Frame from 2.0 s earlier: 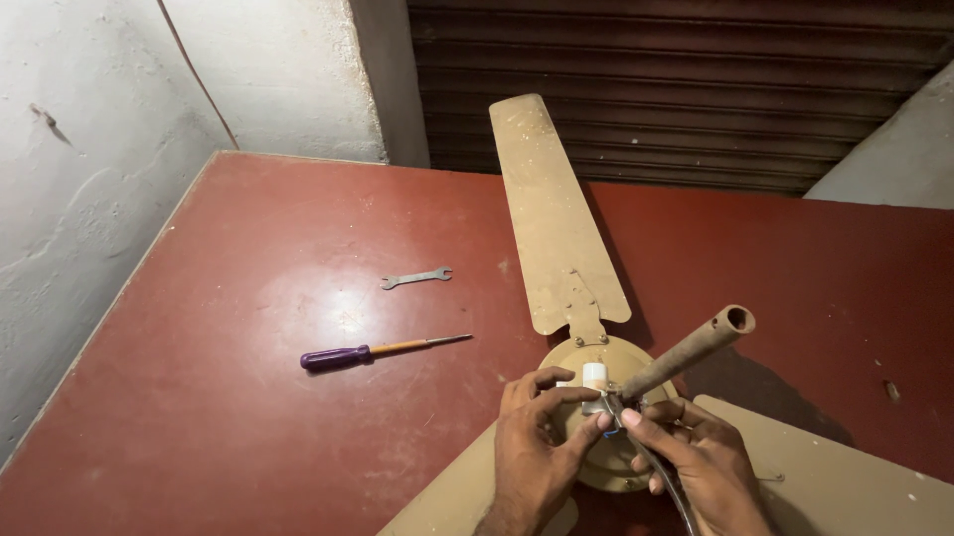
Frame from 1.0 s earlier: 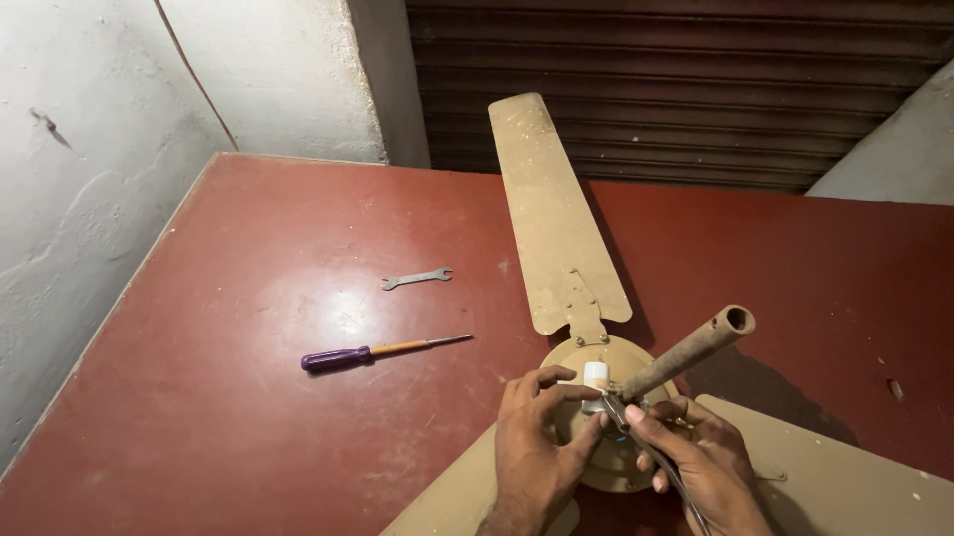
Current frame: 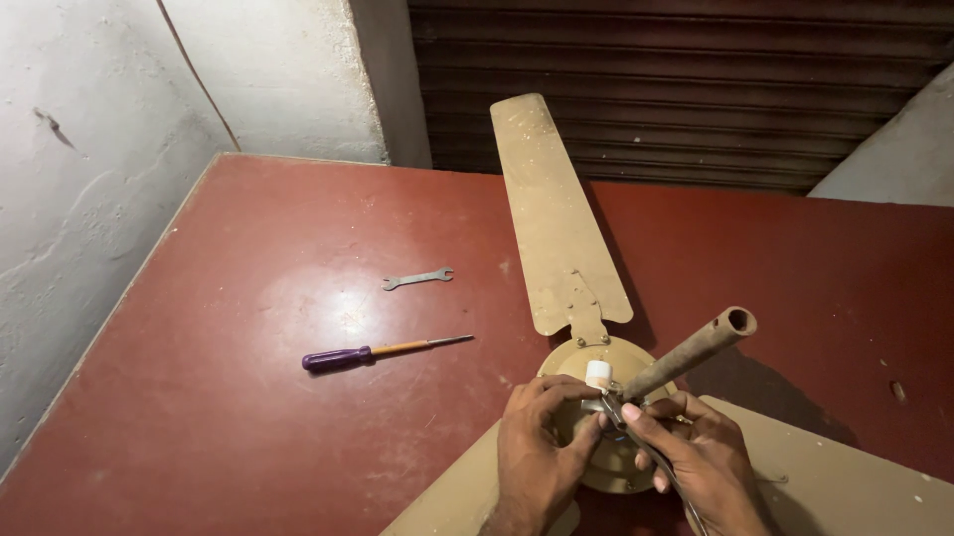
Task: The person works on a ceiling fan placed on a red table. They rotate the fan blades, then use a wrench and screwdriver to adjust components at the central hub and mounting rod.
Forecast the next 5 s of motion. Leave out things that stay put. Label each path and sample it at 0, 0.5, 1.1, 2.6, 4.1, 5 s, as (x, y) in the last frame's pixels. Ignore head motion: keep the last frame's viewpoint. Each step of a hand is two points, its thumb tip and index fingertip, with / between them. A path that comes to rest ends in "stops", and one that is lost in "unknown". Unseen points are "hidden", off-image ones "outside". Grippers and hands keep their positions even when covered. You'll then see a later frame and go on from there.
dark metal pliers: (642, 441) (646, 441) (646, 440) (632, 420) (628, 423) (636, 421)
right hand: (629, 411)/(636, 418) (637, 411)/(646, 423) (637, 413)/(648, 420) (621, 423)/(636, 413) (615, 431)/(650, 432) (613, 414)/(641, 419)

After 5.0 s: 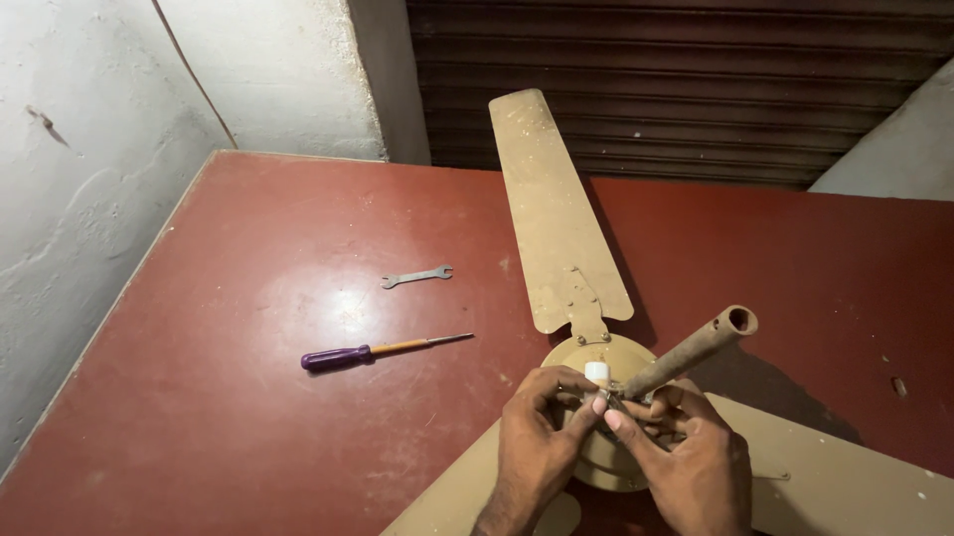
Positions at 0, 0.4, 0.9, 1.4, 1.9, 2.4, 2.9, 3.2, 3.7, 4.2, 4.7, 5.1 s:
dark metal pliers: (634, 418) (637, 420) (643, 423) (647, 426) (652, 427) (656, 431) (667, 430) (641, 416) (637, 410) stops
white fan capacitor: (596, 377) (594, 387) (594, 388) (596, 390) (601, 408) (608, 421) (624, 420) stops
left hand: (600, 404)/(592, 391) (603, 406)/(599, 366) (604, 409)/(601, 365) (600, 401)/(597, 387) (608, 393)/(594, 388) (607, 401)/(595, 395) (615, 409)/(602, 400) (614, 407)/(600, 399) (614, 410)/(603, 402) stops
right hand: (610, 411)/(639, 417) (608, 411)/(654, 391) (614, 410)/(670, 419) (620, 418)/(672, 436) (627, 426)/(669, 431) (632, 427)/(673, 435) (651, 414)/(670, 419) (645, 412)/(673, 415) (640, 407)/(674, 391) (639, 409)/(676, 380) stops

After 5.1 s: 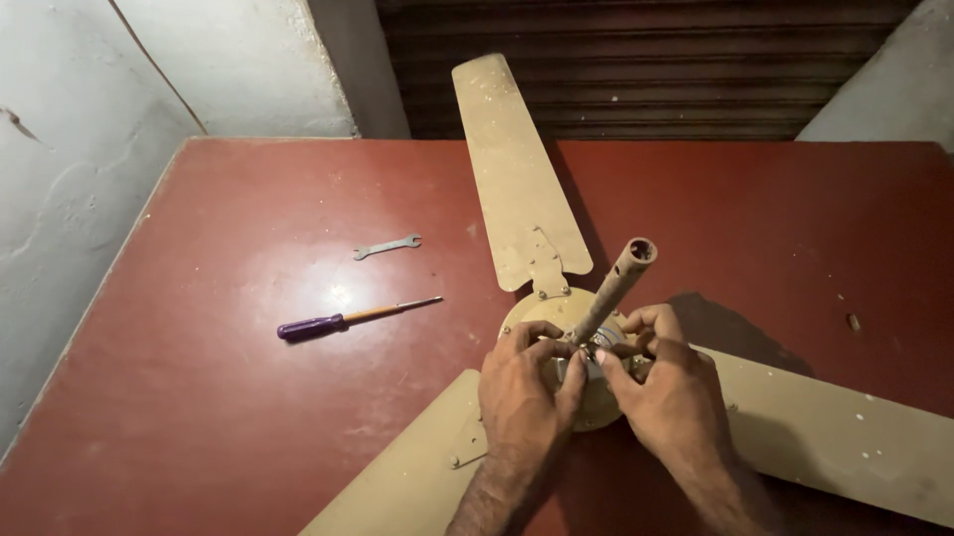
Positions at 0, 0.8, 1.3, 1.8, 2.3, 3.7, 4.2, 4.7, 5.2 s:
dark metal pliers: (599, 356) (610, 363) (607, 363) (608, 368) (606, 366) (615, 367) (609, 362) stops
white fan capacitor: (589, 368) (587, 369) (567, 373) (564, 372) stops
right hand: (601, 353)/(633, 327) (599, 378)/(604, 345) (604, 371)/(607, 353) (605, 376)/(607, 362) (612, 387)/(609, 366) (602, 376)/(609, 358) (602, 371)/(608, 357) (608, 369)/(613, 363) (609, 363)/(593, 351)

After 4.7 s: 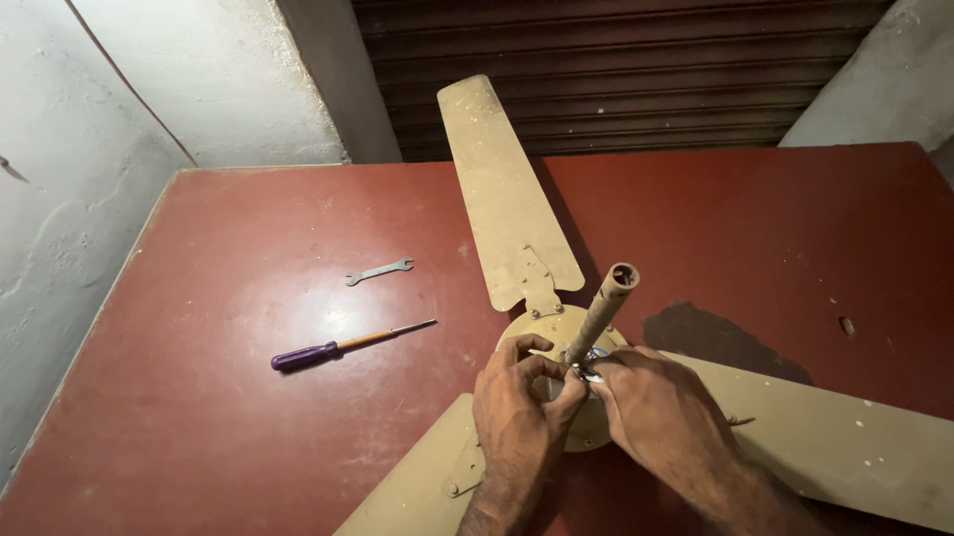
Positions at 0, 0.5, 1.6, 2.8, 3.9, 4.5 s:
dark metal pliers: (593, 377) (594, 375) (609, 377) (605, 374) (625, 368) (620, 380)
white fan capacitor: (553, 387) (554, 386) (551, 384) (558, 384) (585, 385) (581, 385)
right hand: (600, 386)/(604, 379) (600, 380)/(584, 368) (597, 391)/(594, 357) (588, 379)/(589, 357) (622, 390)/(602, 340) (611, 400)/(606, 375)

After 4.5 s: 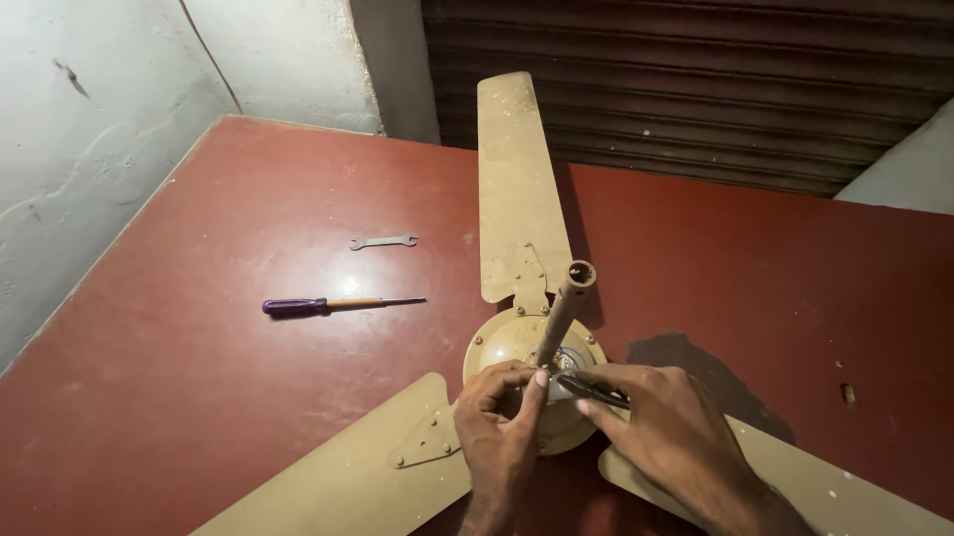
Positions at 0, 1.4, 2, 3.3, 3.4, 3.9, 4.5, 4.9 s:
dark metal pliers: (596, 392) (591, 387) (589, 385) (595, 383) (596, 383) (586, 380) (576, 371) (572, 373)
right hand: (582, 409)/(584, 384) (576, 390)/(577, 372) (582, 391)/(578, 364) (574, 386)/(583, 380) (577, 392)/(589, 381) (572, 384)/(582, 373) (564, 381)/(571, 363) (562, 385)/(572, 369)

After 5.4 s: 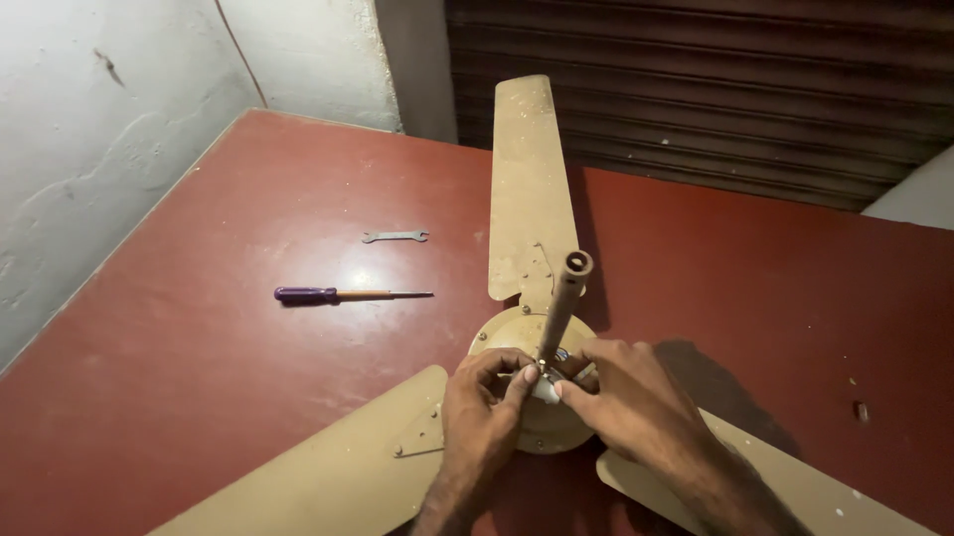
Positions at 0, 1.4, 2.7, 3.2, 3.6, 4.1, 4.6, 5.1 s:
dark metal pliers: (563, 378) (586, 393) (590, 406) (586, 402) (590, 401) (594, 400) (597, 379) (610, 401)
left hand: (533, 370)/(531, 368) (556, 360)/(559, 360) (556, 366)/(562, 359) (555, 362)/(561, 356) stops
right hand: (560, 392)/(574, 377) (569, 394)/(593, 381) (567, 405)/(585, 380) (566, 397)/(580, 375) (570, 399)/(582, 379) (575, 406)/(590, 382) (579, 392)/(586, 359) (583, 393)/(604, 386)

